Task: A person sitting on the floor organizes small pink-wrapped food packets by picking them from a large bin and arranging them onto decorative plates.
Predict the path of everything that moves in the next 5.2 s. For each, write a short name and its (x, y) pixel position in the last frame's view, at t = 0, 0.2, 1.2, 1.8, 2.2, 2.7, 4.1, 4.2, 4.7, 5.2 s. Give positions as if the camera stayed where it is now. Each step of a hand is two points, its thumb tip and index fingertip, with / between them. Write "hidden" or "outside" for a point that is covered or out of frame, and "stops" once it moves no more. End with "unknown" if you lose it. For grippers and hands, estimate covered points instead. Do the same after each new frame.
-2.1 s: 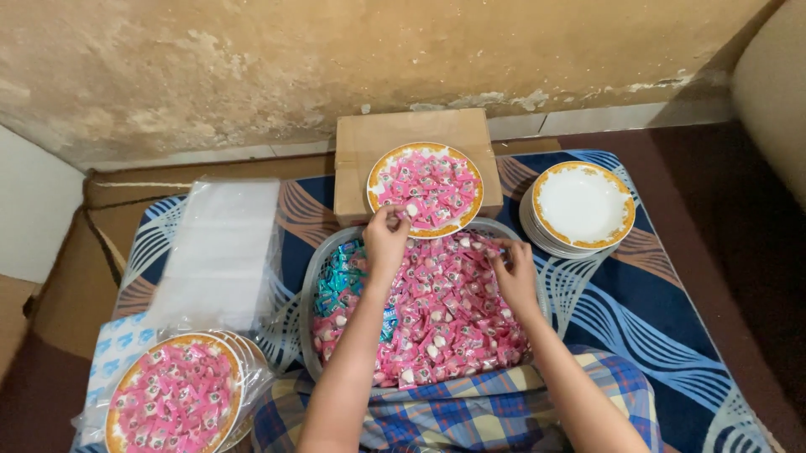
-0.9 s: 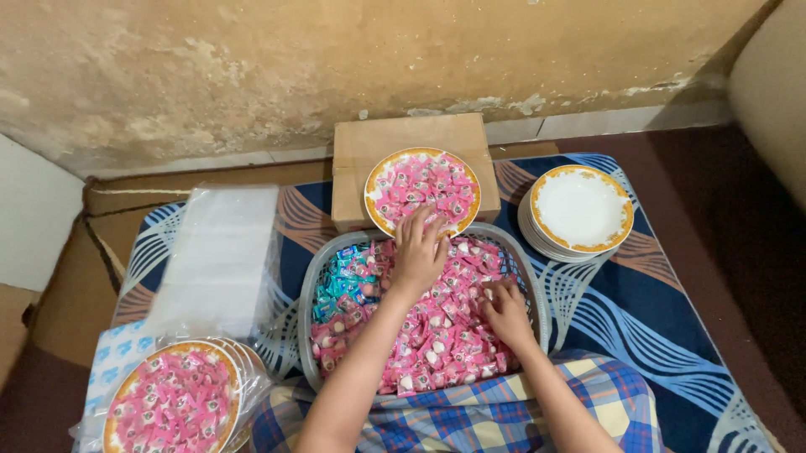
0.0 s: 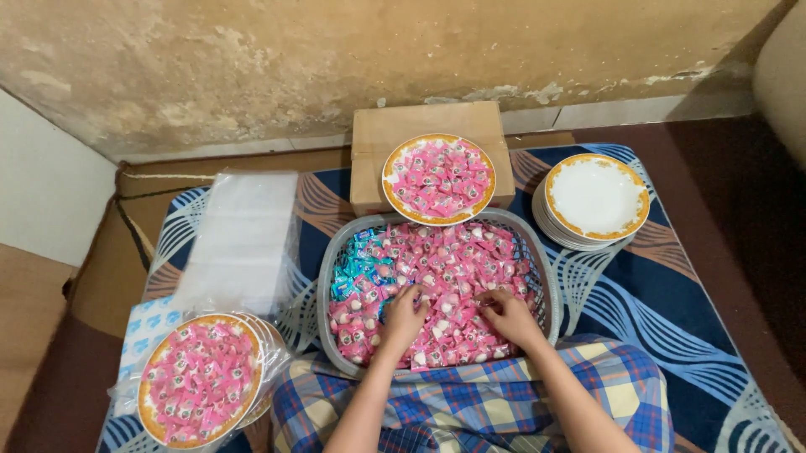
pink-wrapped candy: (477, 301) (477, 297) (446, 170) hidden hidden hidden hidden hidden hidden hidden
pink-wrapped candy: (423, 297) (420, 292) (412, 287) (410, 255) (421, 195) (438, 175) hidden hidden hidden hidden
left hand: (429, 305)/(431, 295) (427, 302)/(426, 294) (411, 288)/(410, 281) (408, 258)/(399, 243) (421, 202)/(417, 188) (443, 196)/(447, 179) (397, 177)/(405, 166) (400, 180)/(403, 164) (398, 164)/(401, 163) (399, 164)/(404, 160)
right hand: (483, 311)/(477, 300) (482, 317)/(477, 299) (456, 177)/(449, 168) (472, 211)/(470, 192) (502, 271)/(499, 256) (488, 286)/(485, 274) (414, 189)/(409, 170) (415, 194)/(409, 179) (413, 194)/(407, 179) (416, 209)/(417, 181)

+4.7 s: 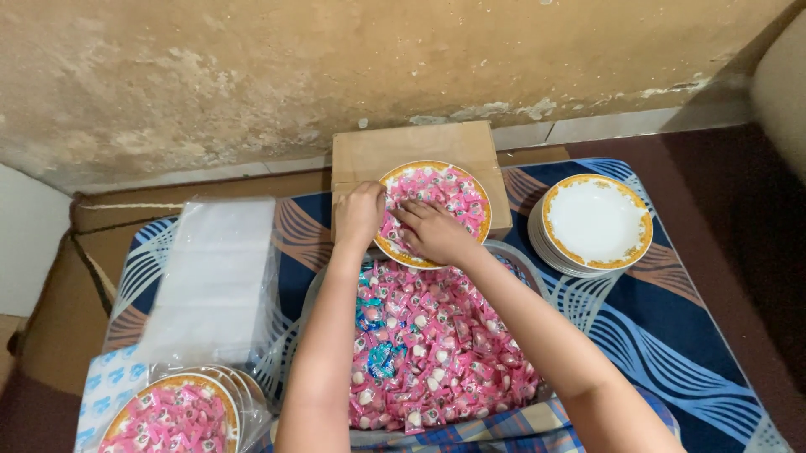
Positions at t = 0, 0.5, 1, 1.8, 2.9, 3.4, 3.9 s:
right hand: (400, 232)/(394, 213) (404, 248)/(404, 216) (453, 204)/(459, 176) (403, 233)/(397, 210) (395, 251)/(394, 228) (425, 271)/(422, 251) (443, 247)/(451, 212)

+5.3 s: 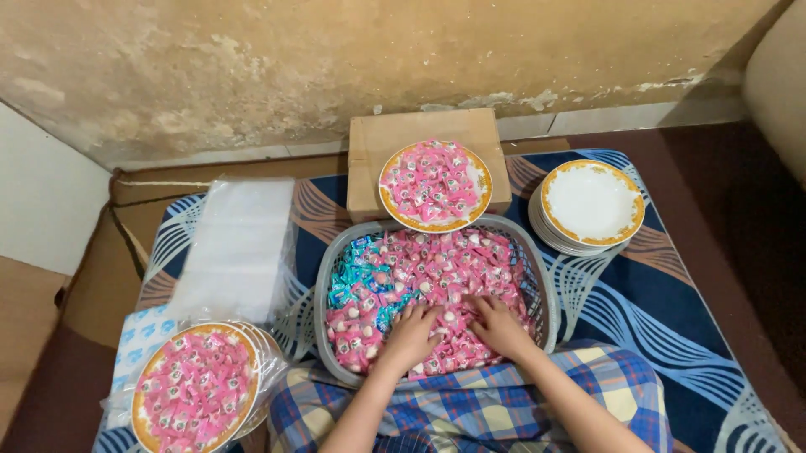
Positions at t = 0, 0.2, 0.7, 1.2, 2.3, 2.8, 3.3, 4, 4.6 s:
pink-wrapped candy: hidden (470, 303) (474, 270) (486, 205) hidden hidden hidden hidden hidden
pink-wrapped candy: hidden hidden (413, 281) (422, 291) (408, 209) hidden hidden hidden hidden
pink-wrapped candy: hidden hidden hidden hidden hidden (465, 300) (484, 286) (484, 250) (487, 178)
pink-wrapped candy: hidden hidden hidden hidden hidden hidden (417, 293) (418, 276) (451, 205)
left hand: (441, 337)/(442, 310) (435, 325)/(443, 304) (409, 289)/(407, 266) (421, 313)/(421, 289) (405, 220)/(408, 203) (434, 327)/(436, 308) (415, 293)/(414, 282) (420, 279)/(414, 267) (446, 218)/(458, 207)
right hand: (468, 323)/(464, 298) (474, 318)/(468, 300) (478, 277)/(476, 268) (490, 211)/(494, 201) (491, 285)/(490, 270) (463, 314)/(462, 298) (481, 283)/(481, 277) (490, 246)/(492, 240) (495, 177)/(497, 173)

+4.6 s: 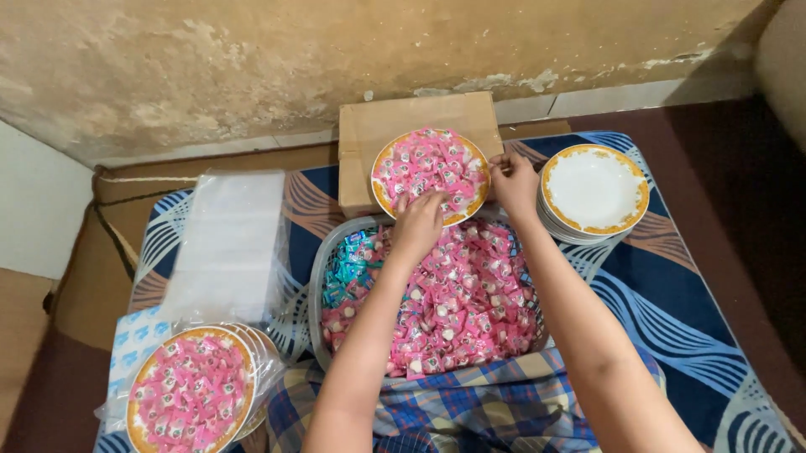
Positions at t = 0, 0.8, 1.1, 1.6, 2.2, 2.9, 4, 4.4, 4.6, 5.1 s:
pink-wrapped candy: hidden hidden hidden (409, 281) (415, 239) (433, 195) hidden hidden hidden hidden
pink-wrapped candy: hidden hidden hidden hidden (479, 279) (482, 198) (467, 196) hidden hidden hidden
left hand: (439, 212)/(452, 199) (434, 309)/(436, 294) (427, 308)/(433, 298) (409, 295)/(402, 273) (410, 251)/(408, 237) (442, 225)/(446, 211) (419, 314)/(422, 301) (419, 316)/(418, 300) (421, 318)/(413, 308) (402, 297)/(403, 289)
right hand: (490, 166)/(492, 162) (477, 170)/(471, 157) (474, 186)/(470, 174) (470, 308)/(466, 283) (492, 285)/(479, 274) (489, 202)/(487, 191) (472, 206)/(466, 187) (490, 208)/(498, 204) (480, 253)/(481, 250) (465, 313)/(464, 296)

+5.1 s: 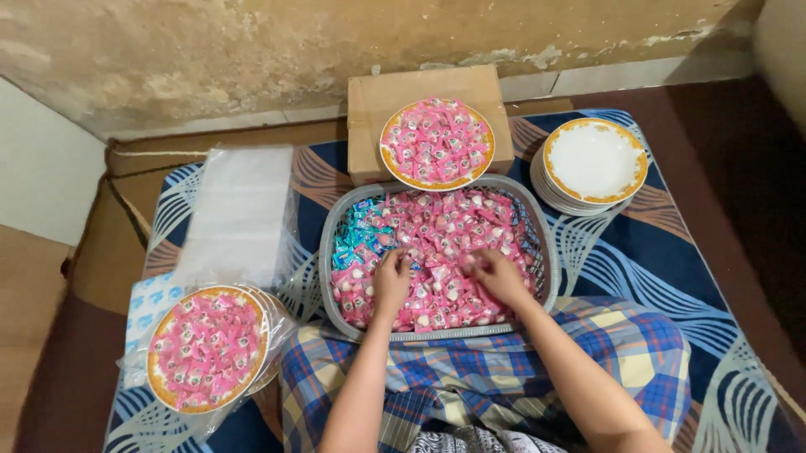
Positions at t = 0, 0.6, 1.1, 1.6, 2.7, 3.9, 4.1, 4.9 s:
pink-wrapped candy: (412, 257) (414, 200) (420, 155) hidden hidden hidden hidden hidden
pink-wrapped candy: (467, 260) (478, 237) (471, 183) (469, 176) hidden hidden hidden hidden
pink-wrapped candy: hidden hidden hidden hidden (416, 244) (412, 222) (421, 179) hidden
pink-wrapped candy: hidden hidden hidden hidden (481, 236) (465, 173) hidden hidden
left hand: (408, 258)/(408, 251) (412, 208)/(410, 201) (430, 176)/(422, 157) (425, 232)/(420, 209) (424, 258)/(416, 240) (416, 233)/(415, 213) (424, 185)/(428, 174) (445, 282)/(444, 258)
right hand: (468, 274)/(467, 260) (481, 239)/(482, 231) (475, 194)/(476, 183) (471, 184)/(467, 174) (482, 244)/(478, 226) (465, 181)/(458, 171) (487, 204)/(481, 195) (463, 265)/(454, 249)

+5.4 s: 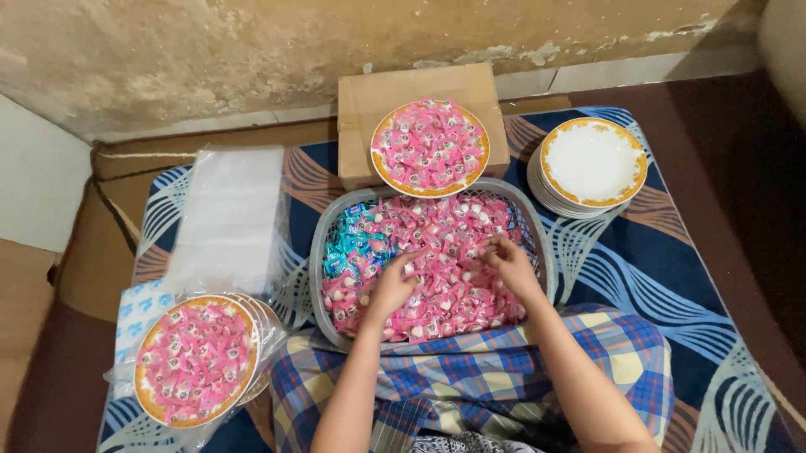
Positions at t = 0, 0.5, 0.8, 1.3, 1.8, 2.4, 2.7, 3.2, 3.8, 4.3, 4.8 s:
pink-wrapped candy: (411, 267) (406, 256) (391, 221) (396, 160) hidden hidden hidden hidden hidden hidden hidden
pink-wrapped candy: (485, 249) (480, 237) (487, 235) (445, 152) hidden hidden hidden hidden hidden hidden hidden
pink-wrapped candy: hidden hidden hidden hidden hidden (472, 261) (487, 244) (481, 216) (466, 170) hidden hidden
pink-wrapped candy: hidden hidden hidden hidden hidden hidden (411, 265) (397, 265) (392, 235) (431, 151) hidden
left hand: (417, 285)/(425, 254) (407, 268)/(399, 239) (396, 228)/(394, 216) (398, 175)/(401, 171) (401, 226)/(397, 215) (425, 280)/(426, 261) (410, 273)/(413, 265) (391, 272)/(394, 264) (399, 250)/(385, 239) (431, 161)/(432, 147) (449, 181)/(452, 157)
right hand: (477, 253)/(478, 243) (489, 242)/(487, 242) (494, 238)/(490, 239) (454, 166)/(447, 153) (491, 209)/(497, 200) (473, 280)/(466, 262) (492, 249)/(485, 247) (481, 217)/(483, 211) (466, 197)/(462, 174) (507, 252)/(504, 241) (494, 262)/(492, 251)

